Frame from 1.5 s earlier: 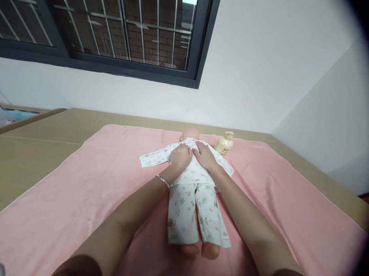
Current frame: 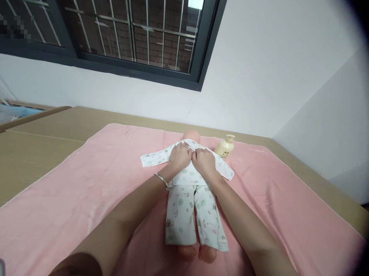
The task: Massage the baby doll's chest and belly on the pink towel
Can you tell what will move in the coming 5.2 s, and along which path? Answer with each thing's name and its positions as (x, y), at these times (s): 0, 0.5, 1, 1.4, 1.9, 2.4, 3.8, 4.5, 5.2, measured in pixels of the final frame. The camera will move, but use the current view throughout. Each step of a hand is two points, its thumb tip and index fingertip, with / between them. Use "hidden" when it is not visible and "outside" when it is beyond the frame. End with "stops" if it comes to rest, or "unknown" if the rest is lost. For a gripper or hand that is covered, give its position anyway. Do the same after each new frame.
right hand: (195, 151)/(195, 155) (195, 149)/(195, 147) (195, 150)/(195, 155) (195, 149)/(197, 145) (195, 149)/(196, 148) (196, 150)/(197, 150) (196, 150)/(198, 146) (197, 151)/(196, 144) (195, 151)/(195, 147)

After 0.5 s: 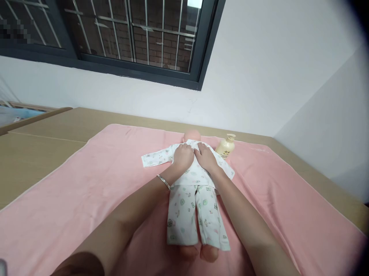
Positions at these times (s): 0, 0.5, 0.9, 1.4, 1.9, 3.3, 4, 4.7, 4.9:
right hand: (196, 149)/(196, 146) (195, 150)/(196, 155) (196, 149)/(198, 145) (196, 149)/(196, 147) (196, 150)/(197, 150) (197, 150)/(198, 146) (197, 150)/(197, 143) (196, 151)/(195, 147) (196, 149)/(197, 142)

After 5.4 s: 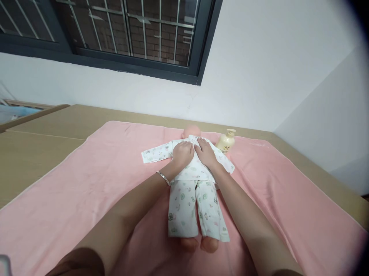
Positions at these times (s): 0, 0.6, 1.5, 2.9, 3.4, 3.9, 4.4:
left hand: (191, 146)/(192, 149) (190, 146)/(189, 139) (191, 146)/(193, 141) (184, 142)/(181, 133) (191, 135)/(191, 130) (213, 123)/(221, 125) (202, 130)/(211, 134)
right hand: (196, 145)/(196, 139) (196, 147)/(197, 147) (196, 147)/(197, 141) (190, 145)/(192, 135) (205, 147)/(204, 136) (228, 132)/(226, 124) (231, 130)/(227, 125)

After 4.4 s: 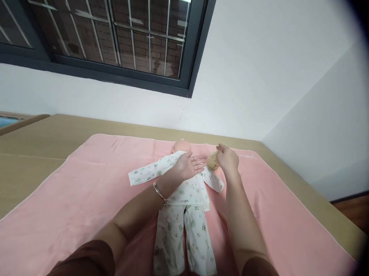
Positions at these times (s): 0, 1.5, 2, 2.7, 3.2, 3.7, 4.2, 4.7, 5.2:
left hand: (192, 153)/(201, 156) (195, 166)/(206, 169) (175, 154)/(180, 152) (178, 161)/(180, 156) (180, 163)/(181, 156) stops
right hand: (220, 152)/(217, 145) (182, 190)/(185, 166) (178, 177)/(173, 167) (181, 170)/(175, 162) (183, 170)/(179, 162) (185, 167)/(186, 160) (187, 163)/(186, 155) (186, 165)/(184, 162) (185, 163)/(185, 155)

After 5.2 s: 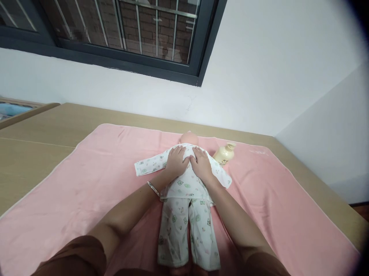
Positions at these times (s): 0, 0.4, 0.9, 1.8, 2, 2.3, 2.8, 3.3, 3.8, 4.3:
left hand: (187, 156)/(187, 148) (187, 157)/(188, 152) (188, 156)/(187, 151) (186, 156)/(187, 151) (187, 156)/(188, 153) (187, 156)/(187, 151) (186, 156)/(187, 150) (186, 156)/(185, 160) (185, 157)/(185, 157) (186, 157)/(188, 150)
right hand: (192, 155)/(192, 148) (192, 156)/(192, 148) (193, 158)/(191, 159) (194, 157)/(192, 151) (194, 157)/(193, 149) (193, 157)/(191, 150) (192, 158)/(190, 155) (193, 157)/(192, 148) (194, 158)/(191, 156) (194, 158)/(191, 154)

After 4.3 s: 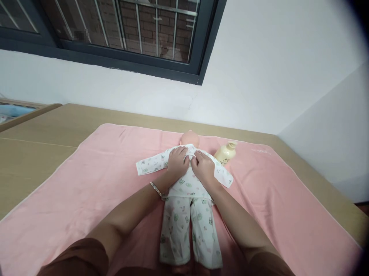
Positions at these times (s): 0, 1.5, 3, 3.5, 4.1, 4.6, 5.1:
left hand: (187, 156)/(189, 149) (187, 156)/(189, 151) (187, 156)/(190, 155) (187, 156)/(189, 150) (186, 156)/(188, 149) (187, 156)/(188, 149) (187, 156)/(188, 157)

